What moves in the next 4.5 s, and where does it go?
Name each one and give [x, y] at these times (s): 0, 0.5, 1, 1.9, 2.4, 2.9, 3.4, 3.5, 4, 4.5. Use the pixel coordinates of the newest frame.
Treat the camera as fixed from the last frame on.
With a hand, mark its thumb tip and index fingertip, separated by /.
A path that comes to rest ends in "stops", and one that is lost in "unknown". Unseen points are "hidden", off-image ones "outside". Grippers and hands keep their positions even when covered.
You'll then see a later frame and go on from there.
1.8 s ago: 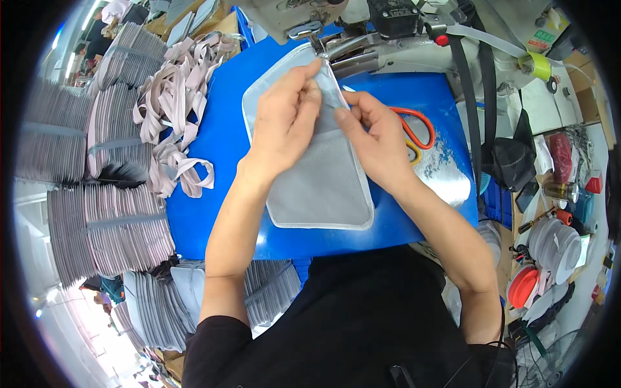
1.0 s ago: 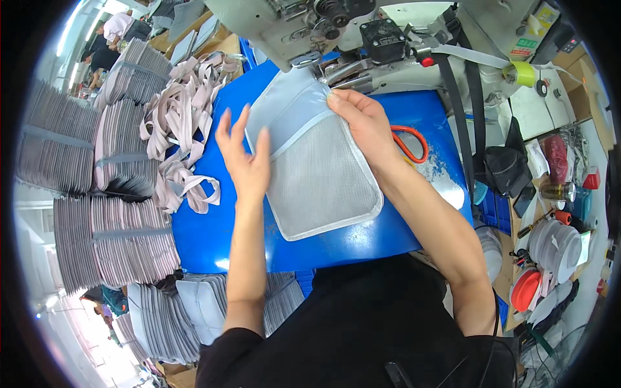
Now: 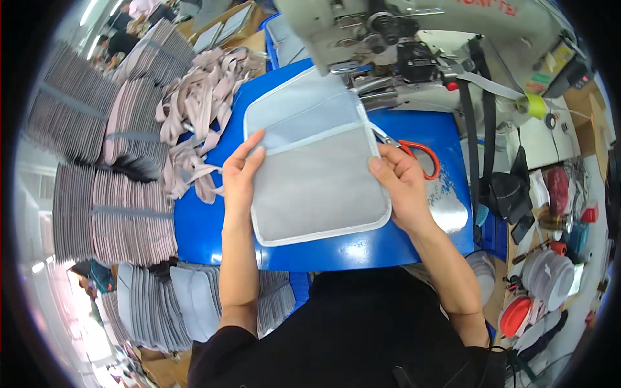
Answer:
pink pouch with gray mesh pocket lining: [314, 158] [298, 120] [297, 104] [264, 166] [261, 169] [334, 212] [324, 218] [325, 216] [309, 223] [309, 223]
scissors with red and yellow handles: [403, 151] [403, 151] [403, 151] [398, 155] [341, 165] [396, 167] [403, 169] stops
gray panel with mesh pocket: hidden hidden hidden hidden hidden hidden hidden hidden [56, 183] [258, 189]
left hand: [263, 151]/[259, 130] [249, 99]/[246, 82] [254, 102]/[261, 95] [236, 188]/[240, 178] [227, 187]/[230, 177] [321, 252]/[310, 221] [197, 178]/[188, 164] [103, 180]/[90, 170] [70, 214]/[68, 205] [267, 257]/[274, 231]
right hand: [373, 163]/[361, 148] [360, 116]/[352, 110] unknown

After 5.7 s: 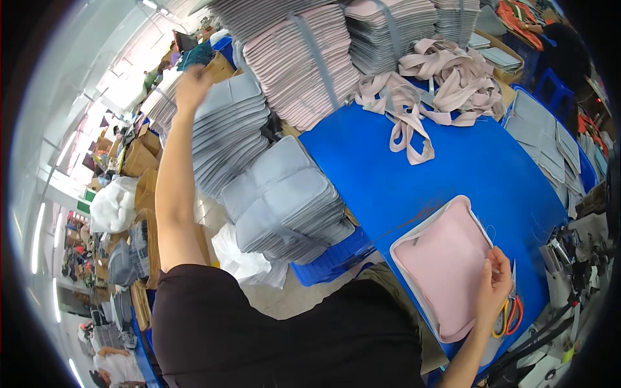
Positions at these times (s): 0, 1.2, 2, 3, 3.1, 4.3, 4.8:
pink pouch with gray mesh pocket lining: [446, 267] [464, 240] [484, 228] [478, 268] [483, 263] [510, 246] [518, 242]
plain blue-gray fabric panel: [225, 95] [424, 297] [452, 271] [456, 296] [461, 291] [507, 243] [514, 241]
left hand: [204, 73]/[199, 68] [435, 238]/[423, 245] [466, 209]/[464, 205] [463, 248]/[463, 243] [468, 237]/[467, 235] [556, 200]/[557, 197] [557, 197]/[565, 185]
right hand: [488, 262]/[494, 249] [484, 300]/[486, 299] [490, 259]/[493, 258] [487, 302]/[500, 311] [492, 298]/[501, 300] [540, 257]/[532, 254] [539, 262]/[532, 258]

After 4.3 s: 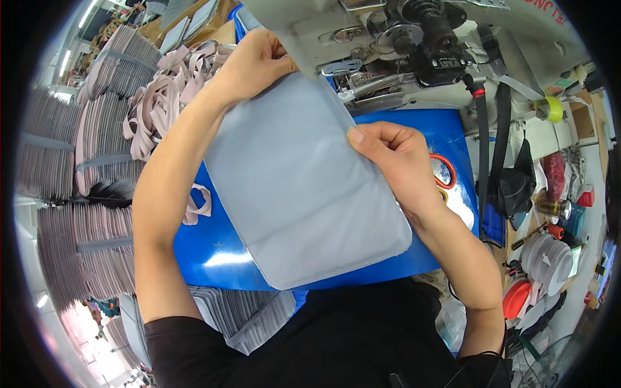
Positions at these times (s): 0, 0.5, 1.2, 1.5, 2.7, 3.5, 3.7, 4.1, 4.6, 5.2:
pink pouch with gray mesh pocket lining: [310, 175] [314, 158] [327, 165] [322, 150] [315, 144] [293, 169] [288, 169] [303, 174] [319, 194] [305, 162]
plain blue-gray fabric panel: [306, 177] [312, 161] [301, 113] [302, 131] [275, 106] [299, 97] [294, 97] [260, 88] [268, 146] [300, 149]
left hand: [304, 57]/[306, 51] [302, 54]/[295, 31] [320, 159]/[317, 145] [352, 171]/[362, 166] [284, 109]/[293, 95] [262, 137]/[320, 102] [238, 116]/[317, 98] [267, 139]/[314, 106] [343, 153]/[346, 112] [359, 194]/[366, 186]
right hand: [352, 133]/[345, 140] [359, 138]/[352, 139] [344, 155]/[355, 145] [359, 157]/[352, 156] [340, 96]/[338, 103] [335, 124]/[332, 115] [342, 127]/[335, 109] [340, 120]/[335, 106] [349, 137]/[344, 112] [367, 171]/[358, 163]

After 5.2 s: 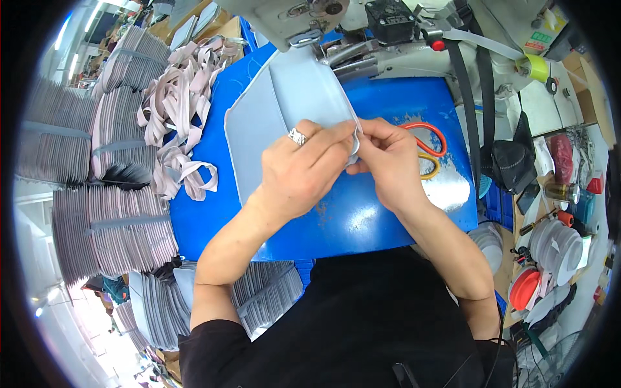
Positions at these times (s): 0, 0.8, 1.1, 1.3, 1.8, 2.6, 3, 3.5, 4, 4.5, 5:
pink pouch with gray mesh pocket lining: [291, 126] [293, 109] [284, 128] [280, 145] [273, 151] [306, 160] [312, 158] [282, 117] [303, 115] [278, 133] [267, 134]
plain blue-gray fabric panel: [286, 114] [261, 97] [253, 112] [286, 75] [290, 65] [296, 156] [307, 153] [278, 112] [281, 75] [271, 76] [223, 69]
left hand: [340, 153]/[344, 143] [293, 138]/[301, 107] [317, 150]/[334, 131] [267, 103]/[304, 59] [263, 97]/[302, 67] [351, 113]/[342, 86] [359, 209]/[371, 198] [330, 155]/[343, 138] [284, 106]/[309, 70] [250, 110]/[302, 89] [270, 103]/[296, 78]
right hand: [349, 134]/[341, 128] [315, 79]/[323, 78] [323, 97]/[323, 85] [322, 99]/[316, 84] [324, 89]/[321, 80] [347, 134]/[341, 114] [375, 188]/[365, 175] [347, 132]/[337, 123] [321, 81]/[323, 80] [327, 96]/[332, 84] [326, 87]/[327, 81]

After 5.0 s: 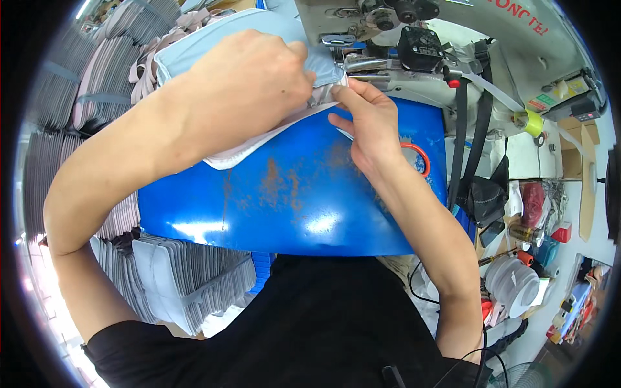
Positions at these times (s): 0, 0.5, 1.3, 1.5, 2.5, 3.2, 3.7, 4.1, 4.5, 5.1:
pink pouch with gray mesh pocket lining: [267, 121] [242, 114] [272, 124] [257, 96] [270, 108] [229, 112] [278, 150] [283, 135] [277, 157] [277, 139]
plain blue-gray fabric panel: [243, 44] [238, 105] [271, 118] [255, 91] [260, 75] [226, 101] [274, 145] [280, 133] [277, 157] [277, 139]
left hand: [282, 91]/[313, 74] [321, 126]/[324, 103] [329, 163]/[345, 152] [324, 134]/[343, 119] [286, 95]/[326, 85] [311, 94]/[307, 83] [348, 115]/[352, 96] [222, 135]/[213, 116] [211, 161]/[204, 133] [219, 141]/[219, 122]
right hand: [335, 89]/[337, 84] [337, 93]/[336, 81] [351, 145]/[342, 134] [342, 113]/[333, 103] [335, 104]/[335, 91] [335, 82]/[335, 83] [346, 92]/[343, 93] [321, 135]/[340, 118] [350, 136]/[342, 114] [433, 84]/[428, 84]

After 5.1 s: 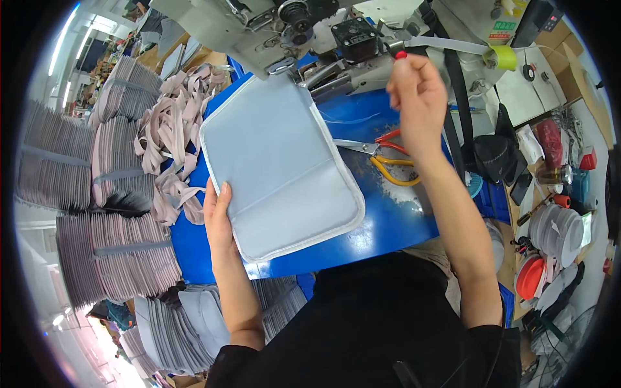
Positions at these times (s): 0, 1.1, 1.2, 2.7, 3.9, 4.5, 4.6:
pink pouch with gray mesh pocket lining: [278, 167] [263, 147] [261, 145] [245, 154] [243, 73] [207, 74] [207, 74]
scissors with red and yellow handles: [380, 151] [380, 151] [380, 151] [377, 154] [364, 147] [354, 148] [351, 152]
plain blue-gray fabric panel: [278, 167] [263, 147] [261, 145] [245, 154] [243, 73] [207, 74] [207, 74]
left hand: [227, 183]/[224, 168] [231, 170]/[214, 147] [230, 166]/[213, 144] [238, 188]/[224, 170] [230, 82]/[225, 72] [175, 202]/[168, 194] [169, 207]/[165, 205]
right hand: [388, 66]/[387, 68] [333, 132]/[319, 115] [331, 128]/[316, 112] [418, 148]/[417, 119] [365, 162]/[374, 132] [379, 157]/[371, 131] [380, 158]/[370, 133]

